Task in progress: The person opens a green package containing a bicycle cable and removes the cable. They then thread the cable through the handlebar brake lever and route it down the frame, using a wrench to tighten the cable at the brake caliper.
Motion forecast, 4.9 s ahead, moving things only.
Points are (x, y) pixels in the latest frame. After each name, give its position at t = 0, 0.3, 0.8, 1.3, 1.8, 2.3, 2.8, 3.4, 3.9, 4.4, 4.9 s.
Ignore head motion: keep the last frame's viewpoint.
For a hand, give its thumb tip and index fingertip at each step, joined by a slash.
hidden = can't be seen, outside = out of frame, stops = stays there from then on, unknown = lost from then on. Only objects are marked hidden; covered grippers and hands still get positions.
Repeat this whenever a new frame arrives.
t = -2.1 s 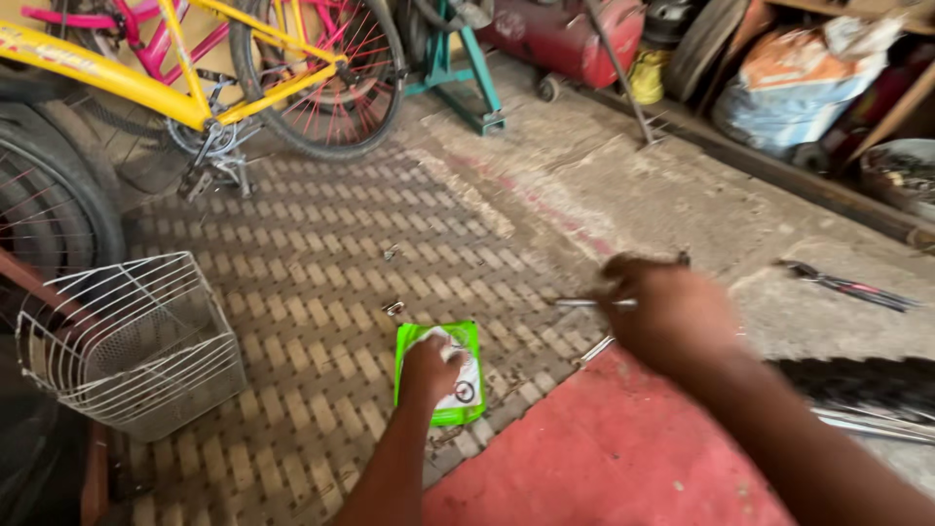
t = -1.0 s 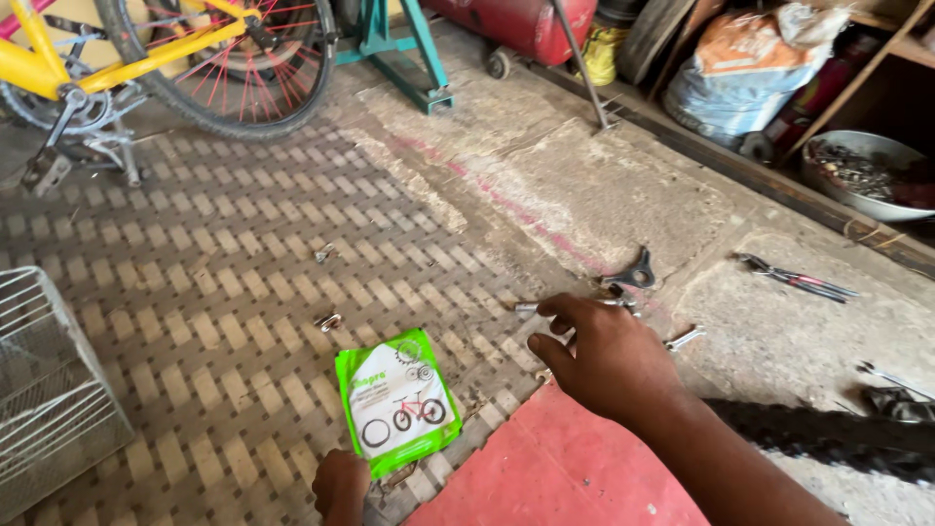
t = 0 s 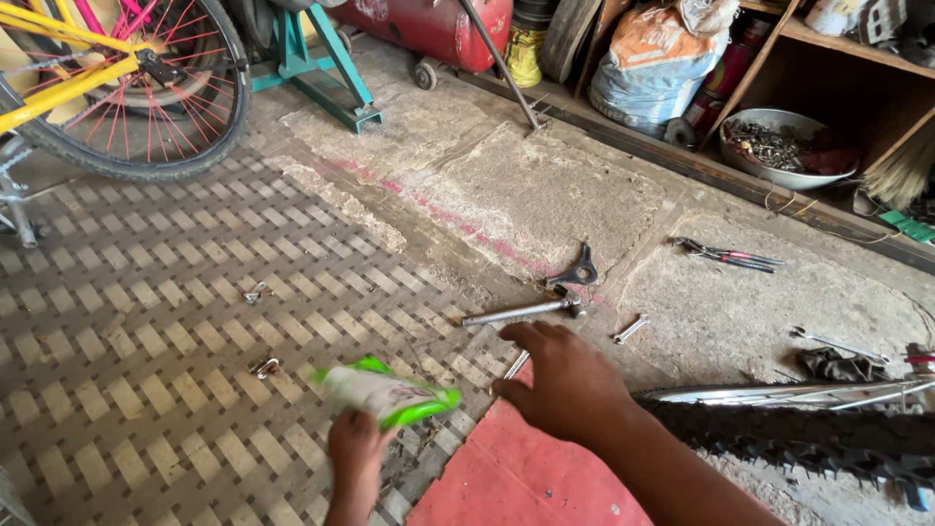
green plastic cable package: (384, 393) (528, 207) (760, 158) (754, 178) (853, 59) outside outside outside outside outside outside
black bicycle brake cable: hidden hidden hidden hidden (842, 58) outside outside outside outside outside outside
small silver open-end wrench: (631, 329) (634, 332) (638, 335) (610, 325) (580, 315) outside outside outside outside outside outside
left hand: (367, 404)/(370, 416) (508, 256)/(522, 274) (631, 362)/(623, 351) (643, 353)/(640, 348) (599, 298)/(596, 307) outside outside outside outside outside outside
right hand: (500, 389)/(508, 331) (568, 277)/(544, 236) (831, 139)/(799, 115) (817, 164)/(783, 139) outside outside outside outside outside outside outside

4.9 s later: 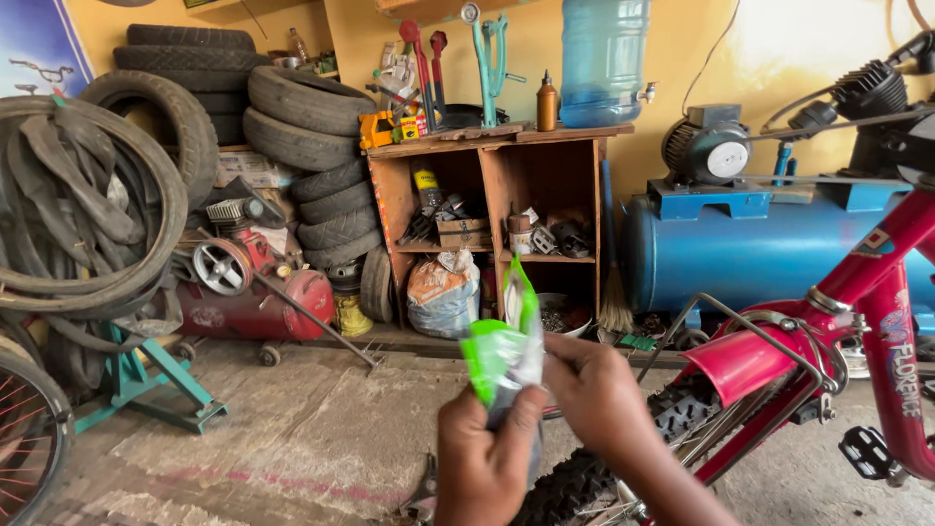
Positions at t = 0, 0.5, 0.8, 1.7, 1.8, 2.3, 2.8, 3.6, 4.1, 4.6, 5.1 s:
green plastic cable package: (508, 355) (474, 357) (498, 375) (441, 349) (449, 346) (471, 342) (463, 402) (457, 425) (456, 417) (453, 434) (430, 435)
black bicycle brake cable: (488, 358) (477, 372) (502, 382) (446, 355) (452, 352) (480, 347) (463, 402) (461, 424) (459, 417) (460, 433) (432, 428)
small silver open-end wrench: (492, 368) (484, 378) (539, 327) (582, 319) (578, 310) (560, 281) (514, 319) (475, 358) (519, 305) (498, 313) (445, 352)
left hand: (518, 391)/(524, 383) (457, 371)/(465, 365) (486, 380)/(494, 382) (397, 364)/(400, 343) (385, 366)/(385, 337) (418, 350)/(339, 312) (376, 351)/(380, 332) (420, 364)/(420, 347) (409, 354)/(408, 348) (424, 357)/(426, 355) (387, 350)/(392, 356)
right hand: (531, 353)/(521, 334) (496, 399)/(488, 368) (545, 346)/(539, 322) (558, 338)/(567, 330) (548, 324)/(580, 297) (542, 306)/(537, 305) (500, 345)/(496, 336) (474, 358)/(485, 330) (484, 323)/(486, 329) (484, 328)/(488, 340) (419, 362)/(423, 371)

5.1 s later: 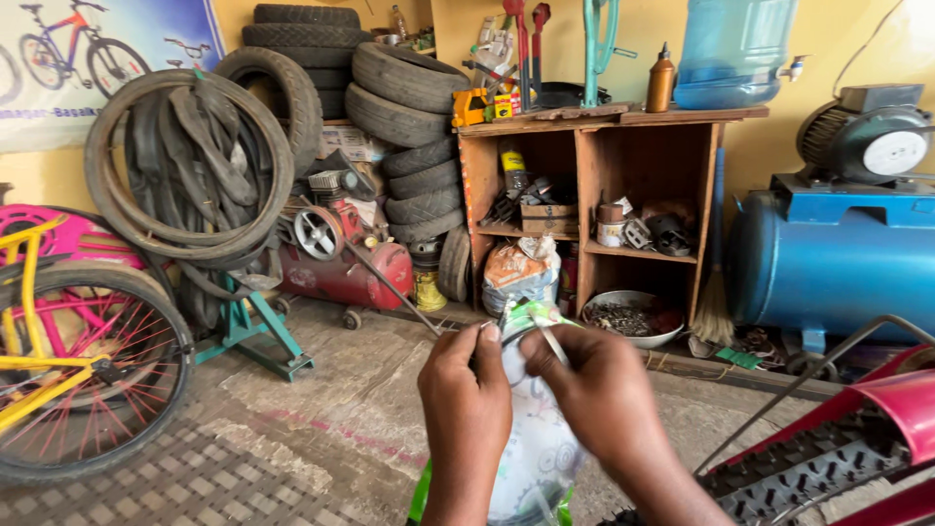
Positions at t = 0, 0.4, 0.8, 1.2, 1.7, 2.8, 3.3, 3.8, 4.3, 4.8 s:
green plastic cable package: (529, 424) (513, 305) (501, 394) (495, 420) (501, 421) (505, 309) (511, 325) (497, 347) (353, 295) (351, 478)
black bicycle brake cable: (532, 416) (530, 413) (528, 410) hidden hidden (544, 371) (575, 412) (600, 398) (703, 259) (548, 353)
small silver open-end wrench: (551, 339) (562, 320) (550, 328) (518, 370) (517, 344) (627, 306) (650, 296) (647, 299) (916, 239) (678, 296)
left hand: (492, 329)/(495, 336) (508, 340)/(511, 333) (492, 330)/(497, 339) (482, 334)/(482, 345) (475, 341)/(473, 352) (421, 366)/(438, 377) (381, 299)/(415, 302) (452, 246)/(458, 237) (277, 346)/(252, 356) (442, 325)/(460, 321)
right hand: (523, 347)/(524, 356) (525, 333)/(518, 338) (517, 347)/(507, 344) (484, 392)/(482, 365) (507, 364)/(500, 373) (607, 307)/(596, 327) (630, 310)/(619, 333) (631, 316)/(616, 341) (874, 238)/(839, 258) (665, 310)/(630, 316)

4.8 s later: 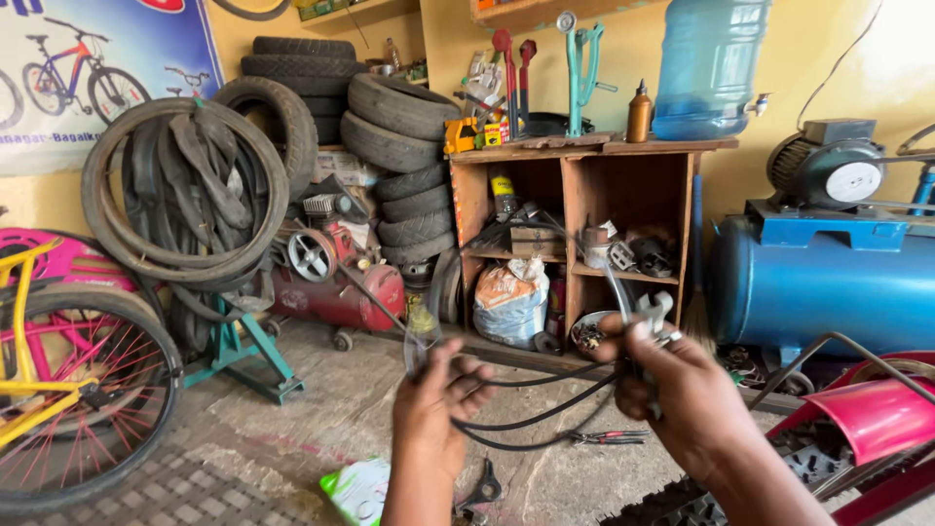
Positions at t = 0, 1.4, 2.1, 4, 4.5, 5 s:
black bicycle brake cable: (538, 373) (384, 386) (525, 409) outside outside outside
small silver open-end wrench: (653, 319) (526, 346) (574, 305) outside outside outside
left hand: (438, 347)/(455, 343) (356, 373)/(372, 369) (381, 361)/(389, 355) unknown
right hand: (642, 332)/(612, 337) (511, 353)/(528, 352) (552, 317)/(549, 336) outside outside outside

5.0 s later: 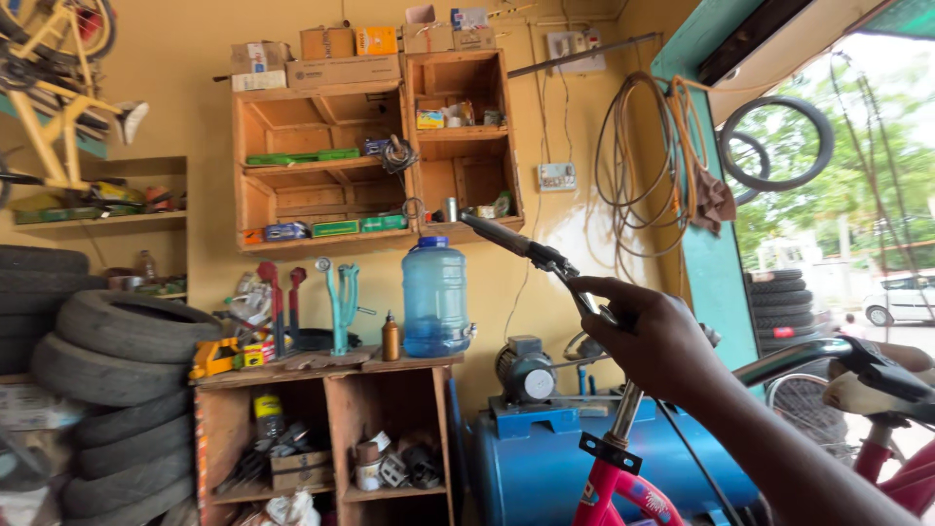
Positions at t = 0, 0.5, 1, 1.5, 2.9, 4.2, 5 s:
black bicycle brake cable: (675, 431) (716, 414) (605, 279) (600, 218) (547, 240) (610, 271) (596, 276)
small silver open-end wrench: (606, 314) (627, 315) hidden hidden hidden hidden (632, 277)
left hand: (535, 492)/(519, 470) (552, 261)/(558, 270) (542, 249)/(543, 263) (545, 249)/(556, 221) (562, 221)/(560, 180) (572, 266)/(554, 211) (590, 265)/(598, 256)
right hand: (584, 321)/(577, 287) (607, 322)/(596, 300) (594, 283)/(571, 257) (592, 218)/(585, 213) (559, 205)/(561, 203) (624, 285)/(614, 265) (600, 279)/(608, 278)

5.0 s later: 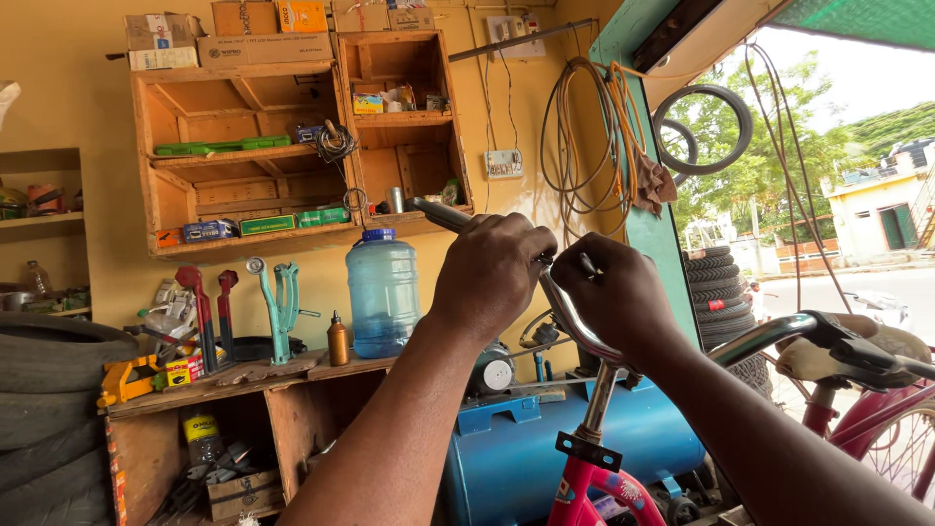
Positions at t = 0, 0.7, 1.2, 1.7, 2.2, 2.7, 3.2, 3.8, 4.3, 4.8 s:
black bicycle brake cable: (552, 267) (550, 267) (554, 270) (684, 455) (652, 429) (665, 421) (653, 411) (616, 423) (632, 419) (647, 422)
small silver open-end wrench: (589, 266) (585, 270) (595, 279) (591, 270) (587, 265) (601, 283) (594, 271) (589, 275) (587, 286) (625, 291)
left hand: (546, 256)/(555, 245) (549, 264)/(547, 245) (539, 261)/(549, 248) (550, 271)/(554, 256) (462, 129)/(467, 185) (500, 216)/(471, 193) (506, 226)/(495, 222) (512, 230)/(497, 227) (527, 254)/(487, 234) (521, 265)/(492, 247)
right hand: (557, 270)/(564, 269) (553, 274)/(560, 266) (559, 275)/(566, 271) (574, 267)/(578, 272) (565, 269)/(561, 276) (569, 283)/(564, 283) (557, 277)/(552, 284) (565, 274)/(564, 281) (546, 276)/(549, 279) (575, 284)/(575, 279)

